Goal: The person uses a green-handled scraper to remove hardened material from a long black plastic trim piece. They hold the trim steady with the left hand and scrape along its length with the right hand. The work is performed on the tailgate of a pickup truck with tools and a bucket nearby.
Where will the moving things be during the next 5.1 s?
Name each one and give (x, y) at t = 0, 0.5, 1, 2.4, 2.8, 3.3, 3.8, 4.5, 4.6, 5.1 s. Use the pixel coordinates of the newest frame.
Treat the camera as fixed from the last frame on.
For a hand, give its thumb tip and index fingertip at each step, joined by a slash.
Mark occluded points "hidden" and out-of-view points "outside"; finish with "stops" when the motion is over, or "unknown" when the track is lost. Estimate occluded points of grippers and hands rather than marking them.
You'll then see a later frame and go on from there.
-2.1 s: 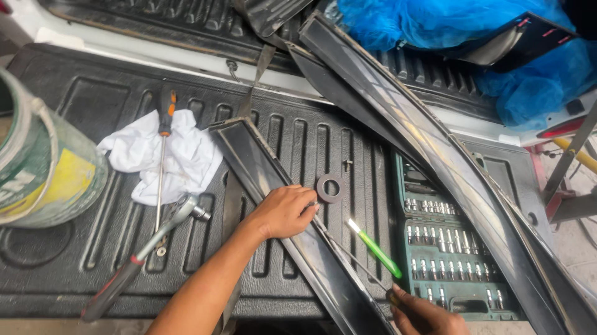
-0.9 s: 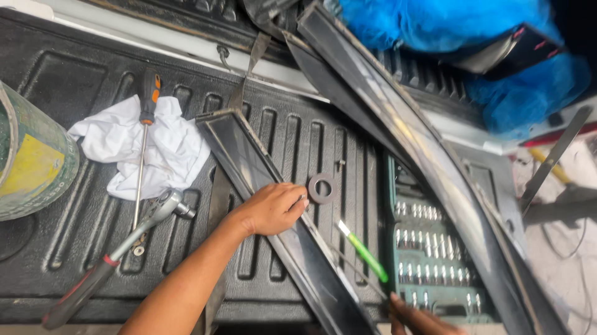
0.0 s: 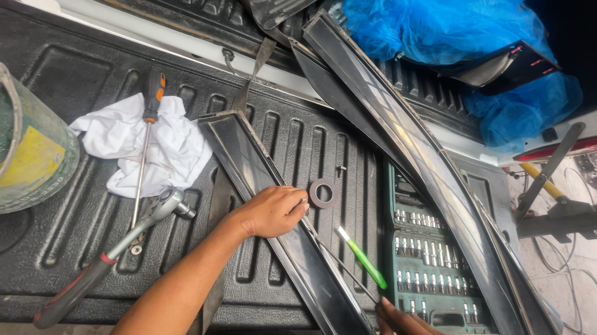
screwdriver with black and yellow handle: (371, 299) (371, 295) (369, 293) (377, 294) (371, 283) (390, 298) (372, 289) (378, 293) (374, 285) (377, 286)
right hand: (385, 310)/(385, 303) (382, 299)/(388, 297) (383, 307)/(385, 300) (382, 308)/(384, 291) (384, 288)/(382, 287) (377, 290)/(378, 283) (381, 304)/(382, 294) (387, 299)/(388, 292) (382, 307)/(385, 293) (384, 303)/(387, 294)

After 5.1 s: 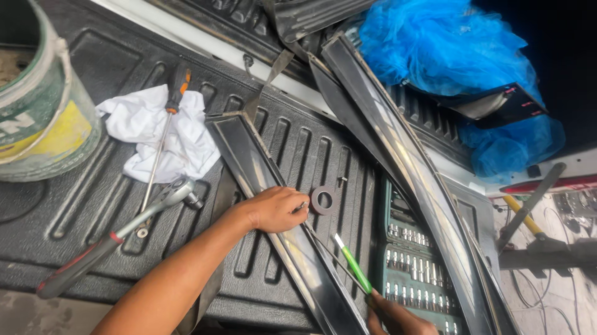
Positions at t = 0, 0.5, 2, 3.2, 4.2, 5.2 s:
long black plastic window visor trim: (292, 239) (296, 239) (297, 238) (320, 260) (323, 264) (308, 255)
screwdriver with black and yellow handle: (364, 291) (366, 293) (370, 294) (345, 304) (348, 308) (362, 308)
left hand: (304, 209)/(300, 209) (307, 210)/(301, 208) (313, 199)/(302, 210) (336, 229)/(307, 228) (328, 235)/(315, 232) (320, 218)/(308, 217)
right hand: (369, 307)/(373, 299) (371, 308)/(376, 293) (377, 309)/(380, 302) (346, 323)/(355, 317) (349, 324)/(357, 318) (372, 326)/(381, 316)

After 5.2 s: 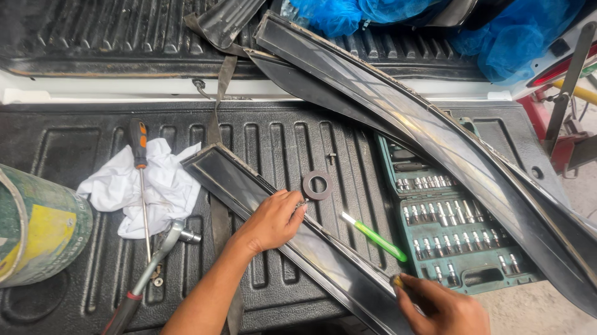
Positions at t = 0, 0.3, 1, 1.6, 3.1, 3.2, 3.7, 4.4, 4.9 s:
long black plastic window visor trim: (308, 246) (308, 242) (315, 244) (312, 240) (327, 248) (326, 248) (323, 250) stops
screwdriver with black and yellow handle: (387, 275) (390, 266) (389, 260) (406, 261) (389, 255) (394, 259) (391, 266) (395, 261) (391, 258)
right hand: (401, 291)/(409, 277) (406, 287)/(412, 273) (406, 274)/(414, 263) (420, 271)/(426, 258) (402, 270)/(409, 258) (402, 268)/(409, 256) (397, 274)/(406, 265) (402, 270)/(407, 258) (399, 267)/(404, 255)

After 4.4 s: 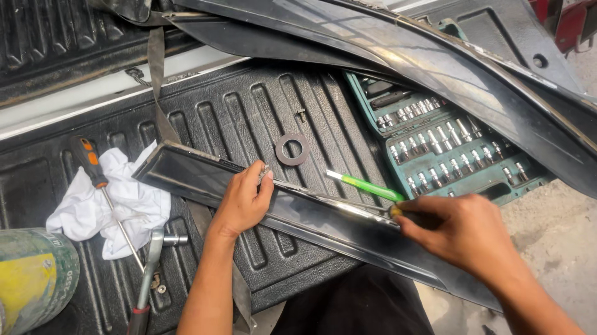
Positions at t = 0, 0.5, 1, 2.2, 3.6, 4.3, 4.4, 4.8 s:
long black plastic window visor trim: (312, 221) (308, 219) (297, 210) (291, 216) stops
screwdriver with black and yellow handle: (384, 209) (381, 207) (381, 205) (371, 213) (364, 209) (370, 206) (368, 201) (365, 204)
right hand: (393, 218)/(397, 202) (390, 214)/(394, 200) (396, 216)/(399, 199) (385, 225)/(393, 211) (381, 218)/(388, 205) (378, 213)/(387, 199) stops

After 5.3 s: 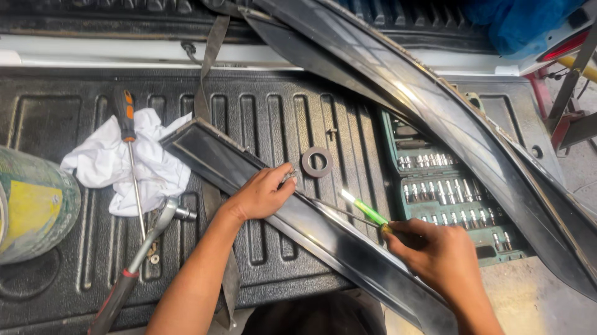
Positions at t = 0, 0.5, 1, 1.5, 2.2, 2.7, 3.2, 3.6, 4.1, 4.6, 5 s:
screwdriver with black and yellow handle: (377, 226) (379, 230) (378, 232) (385, 238) (374, 230) (370, 224) (374, 232) (383, 236) (377, 234) (391, 244) (374, 233)
left hand: (294, 179)/(289, 179) (320, 197)/(303, 182) (314, 195)/(305, 190) (304, 182)/(295, 184) stops
right hand: (392, 241)/(400, 230) (389, 241)/(395, 233) (390, 245)/(396, 237) (391, 249)/(395, 236) (384, 247)/(392, 234) (387, 241)/(393, 231) (389, 250)/(395, 240) (392, 249)/(397, 237) (390, 246)/(396, 237) (396, 256)/(405, 244) (388, 250)/(397, 238)

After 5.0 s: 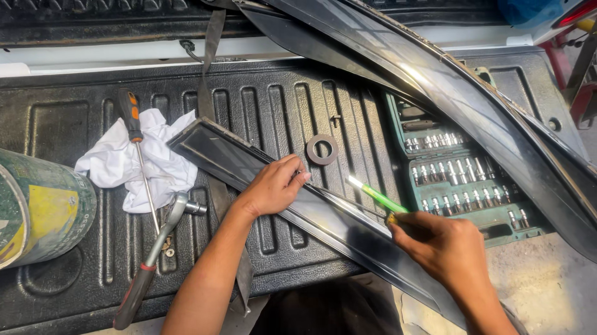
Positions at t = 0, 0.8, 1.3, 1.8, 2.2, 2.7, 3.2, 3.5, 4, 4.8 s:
long black plastic window visor trim: (319, 213) (320, 209) (318, 210) (331, 215) (334, 216) (332, 213) (329, 207) (328, 209) (324, 209) (318, 210)
left hand: (307, 174)/(298, 175) (308, 169)/(302, 172) (308, 172)/(301, 176) (313, 167)/(302, 174) (310, 166)/(302, 173) stops
right hand: (396, 231)/(404, 219) (395, 231)/(403, 222) (394, 226)/(401, 219) (422, 231)/(436, 204) (409, 234)/(411, 232) (406, 230)/(407, 229) (407, 227)/(413, 226) (407, 229)/(411, 227) (405, 231)/(409, 229) (412, 230)/(414, 230)

